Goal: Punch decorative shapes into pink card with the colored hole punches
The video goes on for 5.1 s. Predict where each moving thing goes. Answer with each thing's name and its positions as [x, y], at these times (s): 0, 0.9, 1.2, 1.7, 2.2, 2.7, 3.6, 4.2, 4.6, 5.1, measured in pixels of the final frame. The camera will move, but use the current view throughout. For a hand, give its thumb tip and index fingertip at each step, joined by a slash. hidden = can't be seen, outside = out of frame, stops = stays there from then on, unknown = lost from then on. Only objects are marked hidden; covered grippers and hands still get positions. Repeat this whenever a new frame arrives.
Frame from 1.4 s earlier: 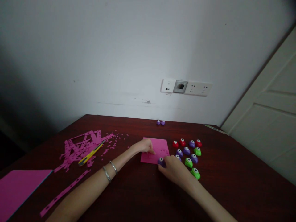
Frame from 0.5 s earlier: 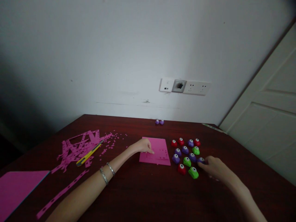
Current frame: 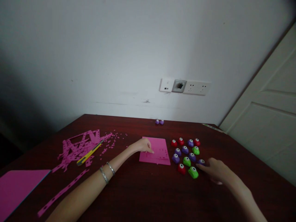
purple craft punch: [157, 122] [157, 122] [157, 122] [157, 122] [157, 121] [158, 119] [157, 142] [157, 144] [157, 146] [163, 154]
left hand: [155, 154]/[149, 153] [153, 152]/[149, 152] [154, 141]/[151, 143] [159, 124]/[155, 121] [159, 123]/[156, 122] [158, 122]/[157, 122] [156, 145]/[158, 143] [157, 148]/[159, 146] [155, 149]/[159, 148] [150, 146]/[151, 146]
right hand: [198, 162]/[206, 172] [166, 155]/[165, 159] [166, 154]/[164, 157] [167, 155]/[164, 155] [168, 155]/[164, 155] [169, 153]/[166, 153] [166, 152]/[164, 149] [160, 150]/[161, 147] [159, 150]/[159, 149] [164, 157]/[168, 160]

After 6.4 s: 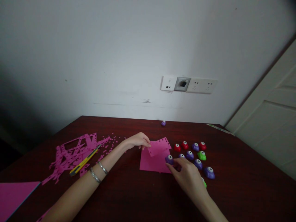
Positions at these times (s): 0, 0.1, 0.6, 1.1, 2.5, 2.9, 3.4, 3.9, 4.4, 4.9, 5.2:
purple craft punch: [170, 160] [170, 158] [170, 158] [170, 158] [162, 166] stops
small pink punched card: [160, 147] [160, 148] [162, 149] [163, 150] [159, 158] [159, 157] [159, 156] [160, 157] [158, 160] stops
left hand: [151, 147]/[149, 147] [152, 148]/[150, 148] [153, 149]/[152, 148] [155, 150]/[154, 149] [153, 154]/[153, 153] [152, 159]/[154, 157] [152, 160]/[155, 158] [153, 161]/[155, 159] [153, 152]/[153, 152] [160, 152]/[153, 158] [164, 158]/[155, 166]
right hand: [169, 163]/[172, 165] [169, 162]/[172, 163] [169, 160]/[173, 161] [169, 160]/[174, 162] [161, 171]/[166, 171] [164, 170]/[167, 175] [164, 169]/[166, 173] [162, 169]/[164, 172] [167, 166]/[167, 169] [159, 158]/[167, 168] [157, 160]/[166, 170]

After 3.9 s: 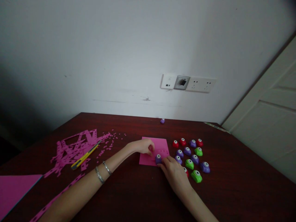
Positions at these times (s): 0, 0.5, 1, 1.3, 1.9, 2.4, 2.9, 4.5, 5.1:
purple craft punch: [159, 159] [158, 159] [158, 159] [158, 161] [159, 160] [159, 160] [158, 161] hidden [208, 157]
small pink punched card: [159, 152] [157, 155] [157, 155] [157, 155] hidden hidden [153, 157] [158, 155] [158, 155]
left hand: [152, 156]/[154, 154] [152, 147]/[152, 148] [159, 147]/[153, 154] [163, 153]/[154, 161] [164, 159]/[153, 161] [164, 160]/[154, 162] [153, 153]/[153, 151] [154, 157]/[152, 152] [153, 157]/[152, 151]
right hand: [161, 164]/[162, 166] [165, 160]/[165, 163] [158, 153]/[166, 163] [156, 155]/[164, 164] stops

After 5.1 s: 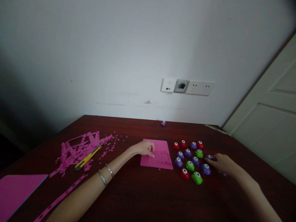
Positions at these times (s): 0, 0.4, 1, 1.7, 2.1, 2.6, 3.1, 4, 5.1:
purple craft punch: [163, 123] [163, 123] [163, 123] [163, 123] [164, 122] [161, 122] [147, 125] [151, 139] [161, 142]
left hand: [154, 158]/[153, 153] [153, 158]/[153, 152] [155, 149]/[154, 149] [165, 126]/[162, 124] [165, 125]/[162, 123] [162, 124]/[160, 125] [150, 126]/[147, 128] [154, 142]/[153, 141] [148, 144]/[150, 144]
right hand: [205, 158]/[213, 167] [206, 151]/[212, 160] [173, 159]/[173, 160] [173, 163]/[173, 165] [173, 163]/[173, 165] [172, 162]/[171, 164] [166, 156]/[162, 157] [155, 145]/[151, 140] [160, 145]/[160, 145]

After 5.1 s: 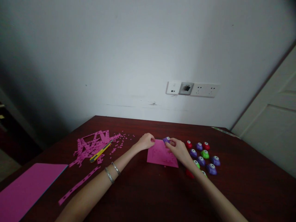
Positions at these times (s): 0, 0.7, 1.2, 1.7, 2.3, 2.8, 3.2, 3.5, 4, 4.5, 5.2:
purple craft punch: [166, 140] [169, 158] [168, 160] [170, 158] [169, 158] [170, 158] stops
small pink punched card: [164, 157] [161, 155] [163, 153] [166, 146] [167, 148] stops
left hand: [154, 143]/[156, 143] [157, 155]/[153, 152] [158, 152]/[157, 151] [158, 145]/[159, 146] [161, 146]/[159, 147] [160, 147]/[160, 148] [161, 147]/[160, 147] [161, 148]/[161, 149] [161, 150]/[160, 149] stops
right hand: [166, 143]/[166, 143] [170, 161]/[171, 162] [169, 164]/[168, 164] [170, 161]/[172, 162] [169, 160]/[171, 162] [170, 160]/[173, 164] stops

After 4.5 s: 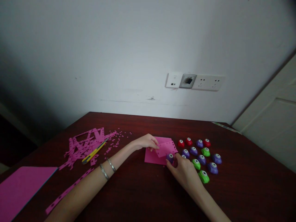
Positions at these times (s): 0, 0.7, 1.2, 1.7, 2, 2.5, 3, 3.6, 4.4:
purple craft punch: [170, 158] [171, 159] [169, 159] [164, 161] stops
small pink punched card: [166, 149] [167, 148] [169, 151] [166, 154] [165, 155] [167, 155] [167, 156] [165, 155] hidden
left hand: [160, 149]/[159, 149] [160, 150]/[159, 150] [161, 152]/[160, 151] [161, 152]/[160, 153] [160, 153]/[159, 154] [160, 155]/[162, 151] [159, 156]/[163, 153] [159, 141]/[157, 143] [167, 155]/[159, 162]
right hand: [169, 160]/[173, 164] [170, 160]/[173, 164] [168, 162]/[172, 164] [165, 163]/[167, 165] [163, 163]/[166, 165] [167, 166]/[169, 167] [167, 164]/[167, 166] [166, 157]/[170, 164] [159, 156]/[169, 166]

